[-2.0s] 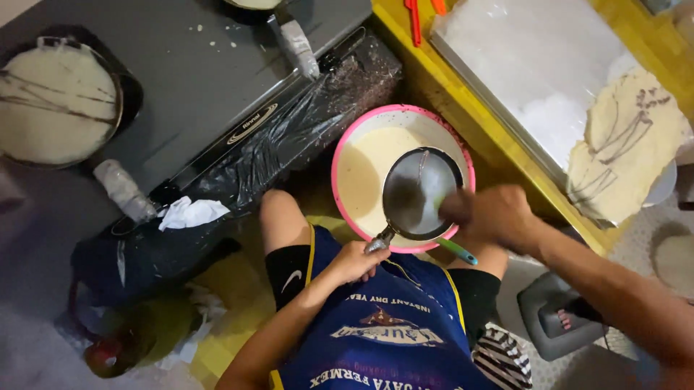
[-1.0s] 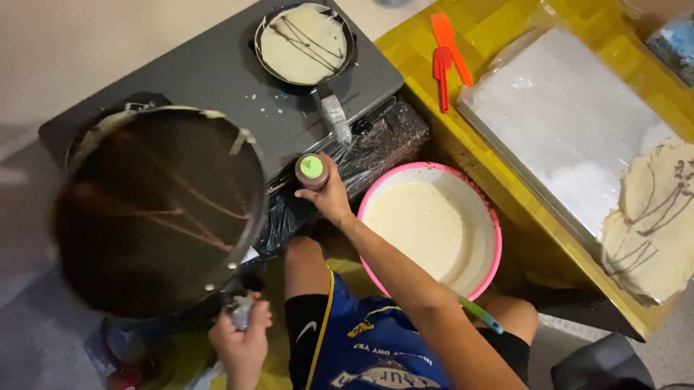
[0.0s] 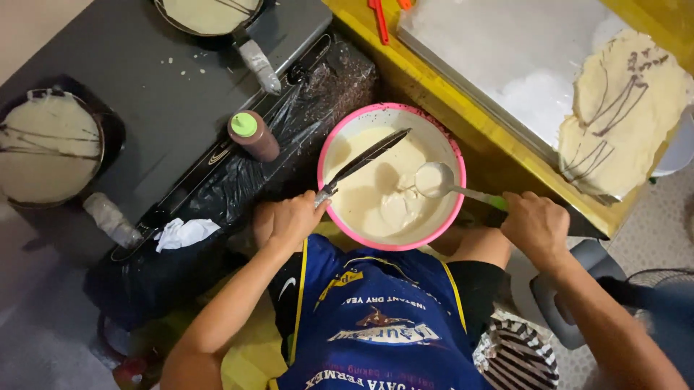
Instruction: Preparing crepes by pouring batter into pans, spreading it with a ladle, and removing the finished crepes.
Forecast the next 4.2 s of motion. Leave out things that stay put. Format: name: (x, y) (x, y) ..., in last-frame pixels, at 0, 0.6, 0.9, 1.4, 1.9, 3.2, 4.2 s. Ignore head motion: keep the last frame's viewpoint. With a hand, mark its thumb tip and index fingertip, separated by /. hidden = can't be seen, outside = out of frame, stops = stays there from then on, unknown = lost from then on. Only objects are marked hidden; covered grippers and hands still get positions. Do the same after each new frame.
small black frying pan with wrapped handle: (371, 155) (367, 138) (360, 137) (393, 129) (405, 175) (381, 172) (360, 166)
small black frying pan with wrapped handle: (209, 11) (209, 11) (209, 11) (209, 11) (209, 11) (209, 11) outside
ladle with green handle: (461, 190) (421, 156) (425, 131) (413, 164) (433, 164) (428, 233) (429, 236)
thin crepe with chocolate stripes: (209, 11) (209, 11) (209, 11) (209, 11) (209, 11) (209, 11) outside
left hand: (329, 204)/(310, 208) (341, 184)/(337, 204) (334, 194)/(340, 214) (375, 198)/(377, 216) (370, 216)/(359, 229) (324, 213)/(322, 225) (344, 220)/(334, 235)
right hand: (513, 219)/(506, 209) (481, 203)/(471, 175) (481, 179)/(474, 152) (478, 217)/(467, 187) (473, 211)/(473, 188) (435, 243)/(441, 236) (253, 49)/(250, 71)

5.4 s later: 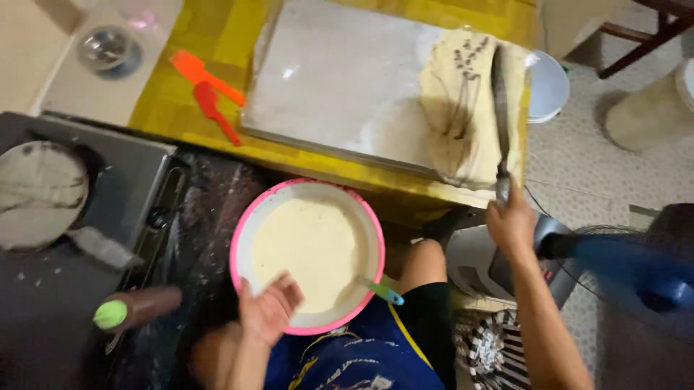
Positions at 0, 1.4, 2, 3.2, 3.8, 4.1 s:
small black frying pan with wrapped handle: (500, 103) (140, 281) (179, 260) outside (281, 310) (286, 301)
chocolate squeeze bottle with green cap: (139, 307) (139, 307) (139, 307) (135, 297) (316, 275) (343, 283)
thin crepe with chocolate stripes: hidden (468, 116) (467, 100) hidden (471, 105) (471, 105)
left hand: (236, 280)/(281, 277) (248, 367)/(243, 360) (256, 359)/(257, 353) outside (300, 360)/(306, 377) (304, 355)/(310, 370)
right hand: (497, 208)/(506, 187) (417, 177)/(416, 172) (458, 142)/(451, 136) (131, 321)/(147, 270) (328, 307)/(321, 267) (350, 314)/(352, 267)

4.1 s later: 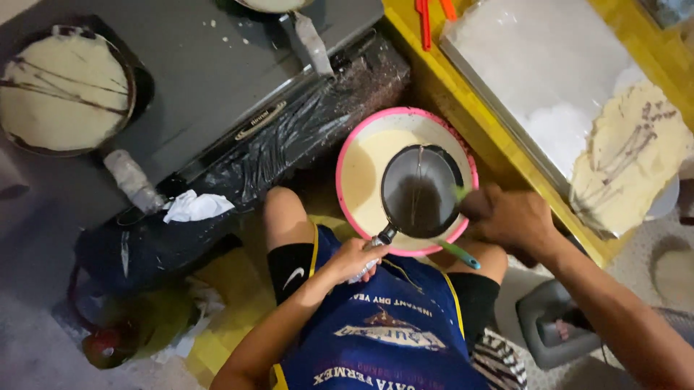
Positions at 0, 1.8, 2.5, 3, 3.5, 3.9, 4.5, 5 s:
small black frying pan with wrapped handle: (422, 192) (306, 61) (287, 72) (317, 100) (398, 163) (399, 160) (390, 138) (419, 130)
chocolate squeeze bottle with green cap: (483, 208) hidden hidden hidden (289, 117) stops
ladle with green handle: (450, 248) (450, 248) (450, 248) (442, 236) (468, 207) (460, 204) (471, 150) (453, 174)
left hand: (388, 247)/(378, 262) (345, 223)/(343, 241) (339, 229)/(333, 241) (336, 226)/(329, 241) (358, 218)/(335, 225) (362, 201)/(348, 210) (357, 190)/(357, 209) (394, 207)/(391, 218)

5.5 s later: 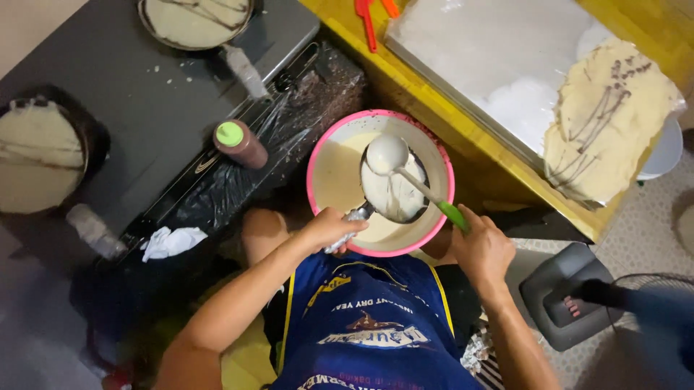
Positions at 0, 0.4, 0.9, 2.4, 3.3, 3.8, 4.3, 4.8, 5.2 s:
small black frying pan with wrapped handle: (395, 183) (404, 175) (401, 172) (380, 170) (397, 180) (172, 103) (22, 158) stops
small black frying pan with wrapped handle: (36, 158) (36, 158) (36, 158) (36, 158) (36, 158) outside (354, 107) (655, 128) (622, 118)
ladle with green handle: (419, 185) (456, 166) (456, 169) (421, 233) hidden hidden (426, 244) stops
left hand: (366, 224)/(354, 234) (368, 238)/(362, 249) (365, 237)/(359, 248) (322, 225)/(309, 224) (369, 250)/(367, 260) (198, 220)/(205, 223) (75, 218)/(100, 217) (204, 248)/(234, 263) (225, 236)/(243, 255)
right hand: (459, 229)/(464, 208) (491, 225)/(496, 201) (491, 226)/(495, 202) (437, 251)/(439, 241) (185, 230)/(196, 223) (39, 181)/(32, 193) (408, 216)/(382, 202) (578, 221)/(595, 207) (605, 202)/(629, 185)

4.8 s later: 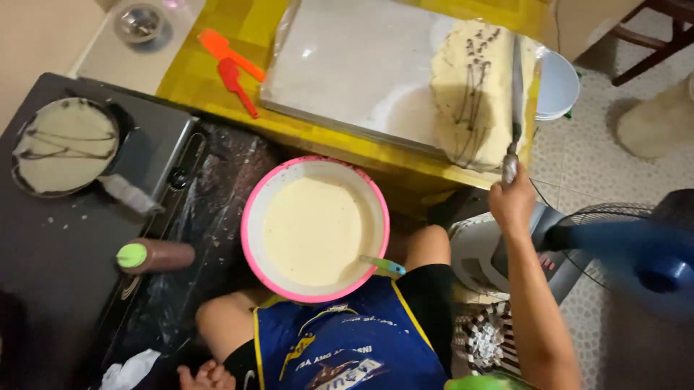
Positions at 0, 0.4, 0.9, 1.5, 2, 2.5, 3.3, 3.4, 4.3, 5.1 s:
small black frying pan with wrapped handle: (516, 87) (490, 87) (243, 159) (85, 328) (304, 239) (318, 231) (77, 355) (134, 312) (290, 215) (267, 207)
chocolate squeeze bottle with green cap: (155, 256) (155, 256) (155, 256) (155, 246) (328, 252) (367, 260) (154, 264) stops
ladle with green handle: (376, 262) (376, 262) (376, 262) (376, 262) (376, 262) (376, 262) (376, 262) (377, 260) (385, 225) (303, 201)
left hand: (180, 357)/(216, 358) (192, 338)/(217, 349) (317, 272)/(303, 246) outside (308, 317)/(304, 323) (319, 306)/(315, 314) outside (192, 381)/outside (267, 284)/(251, 291) (268, 266)/(276, 283)
right hand: (498, 188)/(505, 170) (514, 161)/(523, 140) (320, 239)/(308, 262) (157, 269)/(164, 223) (320, 281)/(327, 236) (351, 279)/(363, 236) (178, 292)/(173, 241) (220, 282)/(215, 241) (434, 231)/(430, 215) (377, 216)/(359, 201)

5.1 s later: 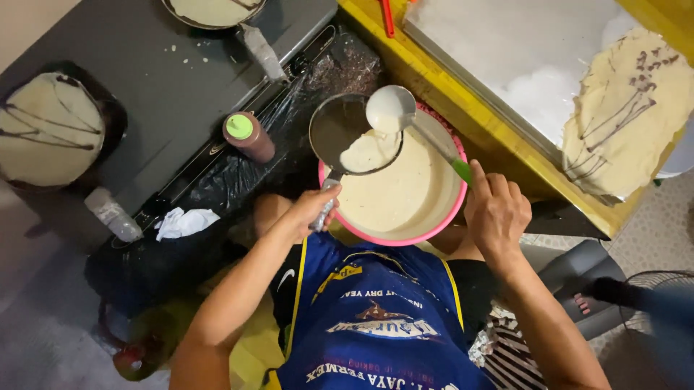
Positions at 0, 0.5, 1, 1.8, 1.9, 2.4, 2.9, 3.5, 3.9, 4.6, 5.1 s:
small black frying pan with wrapped handle: (214, 9) (214, 9) (214, 9) (214, 9) (214, 9) (214, 9) (214, 9) (214, 9) outside (530, 140) (629, 124)
small black frying pan with wrapped handle: (356, 134) (383, 126) (403, 176) (435, 168) (436, 164) (382, 155) (387, 155) (353, 153) (290, 36) outside outside
ladle with green handle: (427, 139) (417, 165) (435, 172) (439, 165) (432, 166) (443, 204) (424, 226) (430, 232) stops
left hand: (341, 188)/(338, 206) (379, 205)/(377, 217) (379, 214)/(367, 226) (403, 248)/(393, 251) (400, 242)/(390, 246) (337, 214)/(317, 213) (333, 205)/(319, 201) (349, 219)/(342, 227) (312, 112)/(321, 137) (263, 81)/(311, 93) (361, 202)/(379, 225)
right hand: (480, 186)/(473, 164) (488, 221)/(475, 195) (475, 217)/(477, 194) (505, 223)/(492, 196) (501, 226)/(490, 198) (471, 235)/(471, 221) (440, 242)/(436, 241) (302, 66)/(308, 61) (292, 7)/(277, 7) (544, 238)/(522, 224) (600, 210)/(634, 189)

